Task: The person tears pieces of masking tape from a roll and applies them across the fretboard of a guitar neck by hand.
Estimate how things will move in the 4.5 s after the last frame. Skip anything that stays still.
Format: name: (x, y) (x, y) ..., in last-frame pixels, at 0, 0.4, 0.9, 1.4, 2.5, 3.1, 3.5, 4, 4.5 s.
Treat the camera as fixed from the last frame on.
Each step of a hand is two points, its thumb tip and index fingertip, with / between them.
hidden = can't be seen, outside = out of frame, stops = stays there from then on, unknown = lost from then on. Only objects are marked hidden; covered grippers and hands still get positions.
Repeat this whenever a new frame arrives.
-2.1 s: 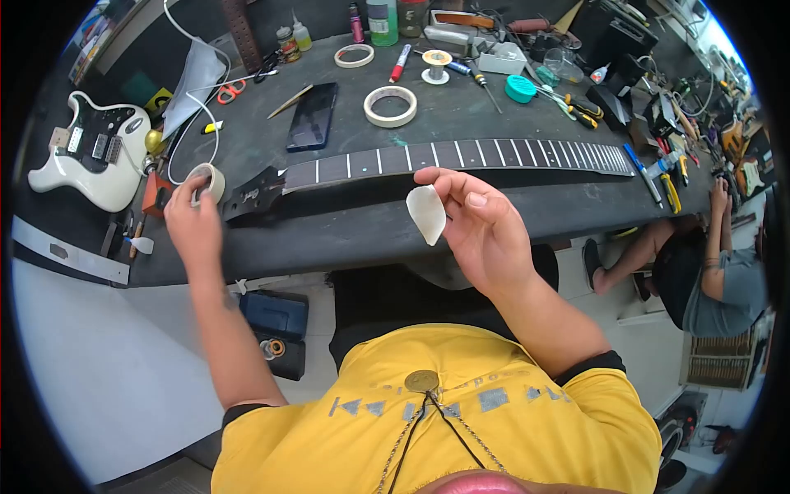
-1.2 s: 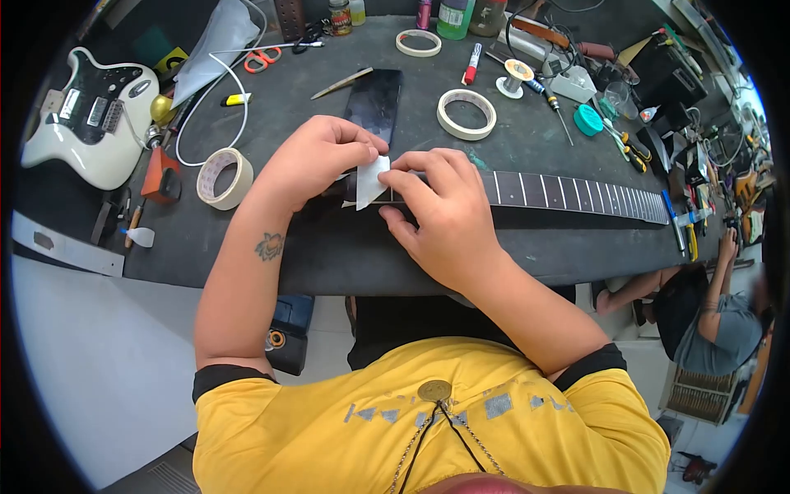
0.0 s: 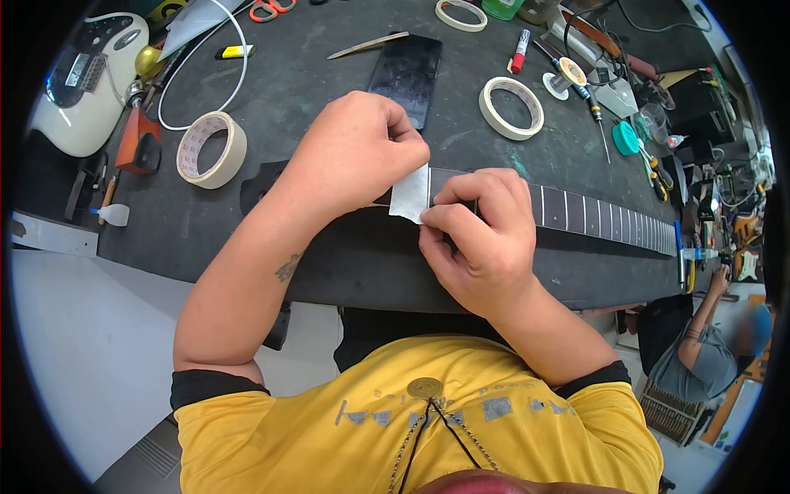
left hand: (413, 148)/(397, 153) (410, 147)/(396, 154) (412, 149)/(397, 155) (414, 152)/(396, 156) (411, 153)/(389, 155) (414, 167)/(397, 172) (421, 158)/(376, 175) (408, 163)/(378, 182) (416, 164)/(377, 179)

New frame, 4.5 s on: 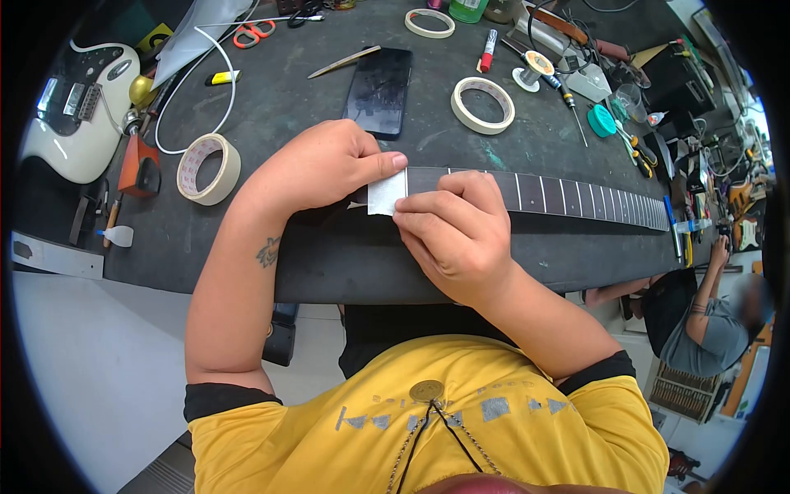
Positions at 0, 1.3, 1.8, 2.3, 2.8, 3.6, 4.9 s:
left hand: (394, 165)/(360, 183) (391, 216)/(372, 190) (380, 208)/(376, 169) (379, 210)/(384, 170) (377, 213)/(390, 169) (395, 163)/(365, 176) (367, 207)/(369, 164)
right hand: (409, 225)/(409, 216) (402, 310)/(414, 301) (396, 311)/(408, 301) (394, 308)/(400, 295) (395, 304)/(402, 293) unknown

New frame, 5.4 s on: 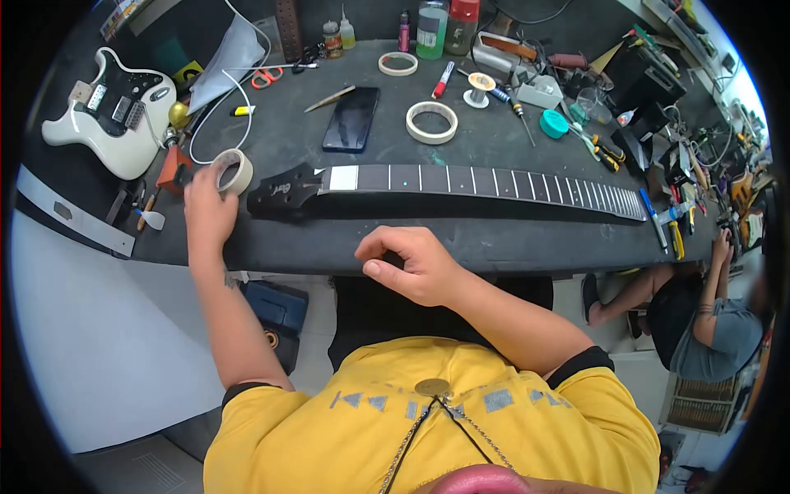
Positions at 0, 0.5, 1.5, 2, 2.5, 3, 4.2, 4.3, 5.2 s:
wide masking tape roll: (232, 173) (306, 175) (449, 241) (443, 261) (455, 240) (426, 227) (434, 232) (436, 232) (453, 239)
left hand: (222, 185)/(222, 163) (301, 223)/(304, 206) (419, 283)/(440, 266) (412, 281)/(438, 256) (439, 294)/(454, 254) (442, 283)/(447, 259) (453, 277)/(462, 255) (457, 278)/(464, 255) (432, 262)/(435, 243)
right hand: (365, 265)/(364, 253) (396, 226)/(394, 199) (471, 231)/(479, 197) (471, 248)/(481, 213) (471, 228)/(472, 213) (470, 262)/(480, 247) (481, 255)/(493, 244) (479, 252)/(494, 244) (483, 246)/(489, 243)

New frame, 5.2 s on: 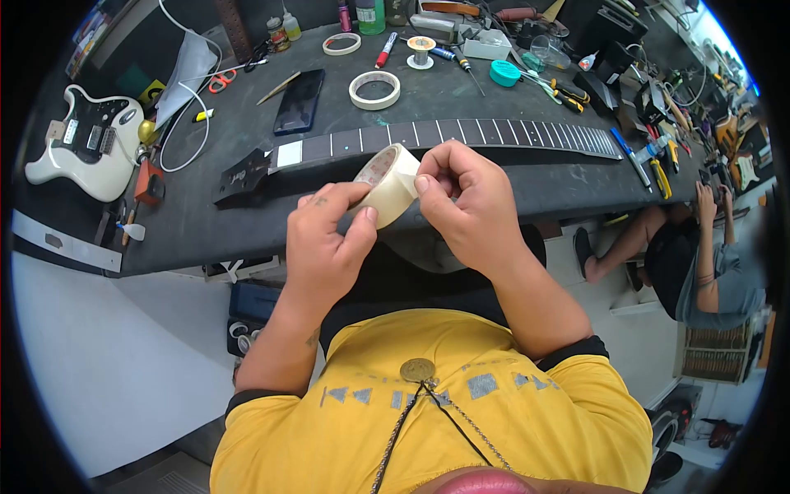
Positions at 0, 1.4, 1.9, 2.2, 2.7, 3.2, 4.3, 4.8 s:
wide masking tape roll: (385, 186) (355, 181) (189, 168) (195, 177) stops
piece of masking tape: hidden hidden (423, 198) (380, 179) (324, 142) (313, 142) stops
left hand: (367, 212)/(369, 193) (367, 208)/(375, 202) (194, 171)/(191, 163) (306, 165)/(314, 160) (310, 131)/(312, 138) (301, 131)/(309, 134) stops
right hand: (414, 186)/(422, 184) (374, 209)/(378, 198) (475, 178)/(428, 173) (435, 165)/(384, 157) (352, 157)/(354, 116) (320, 166)/(312, 155) (320, 174)/(303, 158) (317, 174)/(304, 160)

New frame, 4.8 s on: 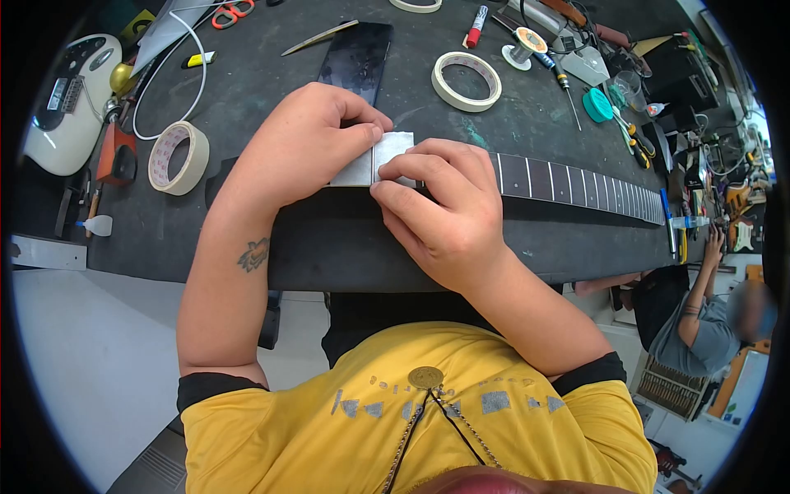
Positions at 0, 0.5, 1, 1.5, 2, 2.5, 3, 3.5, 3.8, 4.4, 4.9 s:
piece of masking tape: (391, 153) (392, 154) (393, 154) (393, 153) (387, 166) (389, 164) (391, 167) (394, 168) (398, 175) stops
left hand: (372, 134)/(371, 135) (372, 135)/(372, 132) (367, 134)/(369, 132) (371, 133)/(370, 136) (372, 132)/(371, 133) (358, 122)/(359, 113) (371, 128)/(376, 113) (382, 152)/(388, 136) (405, 146)/(388, 146) (404, 139)/(399, 141) (403, 169)/(378, 159)
right hand: (392, 206)/(384, 190) (392, 207)/(384, 190) (390, 206)/(381, 191) (391, 205)/(384, 192) (389, 208)/(389, 145) (389, 225)/(386, 161) (409, 206)/(406, 160) (427, 208)/(426, 163) (499, 231)/(496, 206) (492, 228)/(490, 211) (489, 226)/(489, 212)

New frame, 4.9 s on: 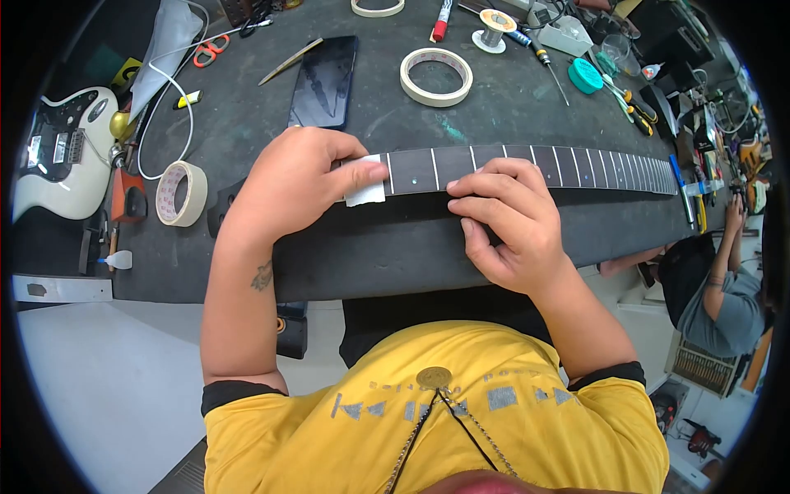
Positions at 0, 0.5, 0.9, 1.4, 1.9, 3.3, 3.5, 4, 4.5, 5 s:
wide masking tape roll: (181, 194) (181, 194) (181, 194) (181, 194) (181, 194) (181, 194) (181, 194) (183, 190) (256, 238) (348, 272)
piece of masking tape: (367, 184) (363, 176) (362, 172) (363, 168) (363, 175) (364, 180) (366, 182) (372, 199) (372, 199) hidden
left hand: (375, 177)/(353, 171) (375, 203)/(357, 163) (379, 202)/(359, 163) (382, 183)/(359, 171) (374, 202)/(359, 167) (376, 212)/(362, 162) (377, 207)/(360, 158) (167, 228)/(160, 199) (243, 323)/(245, 284) (343, 349)/(343, 340)
right hand: (470, 221)/(462, 207) (471, 219)/(463, 205) (471, 219)/(462, 207) (469, 220)/(462, 209) (469, 220)/(464, 209) (469, 221)/(466, 214) (469, 222)/(467, 217) (472, 229)/(470, 225) (469, 294)/(468, 264) (447, 357)/(475, 311)

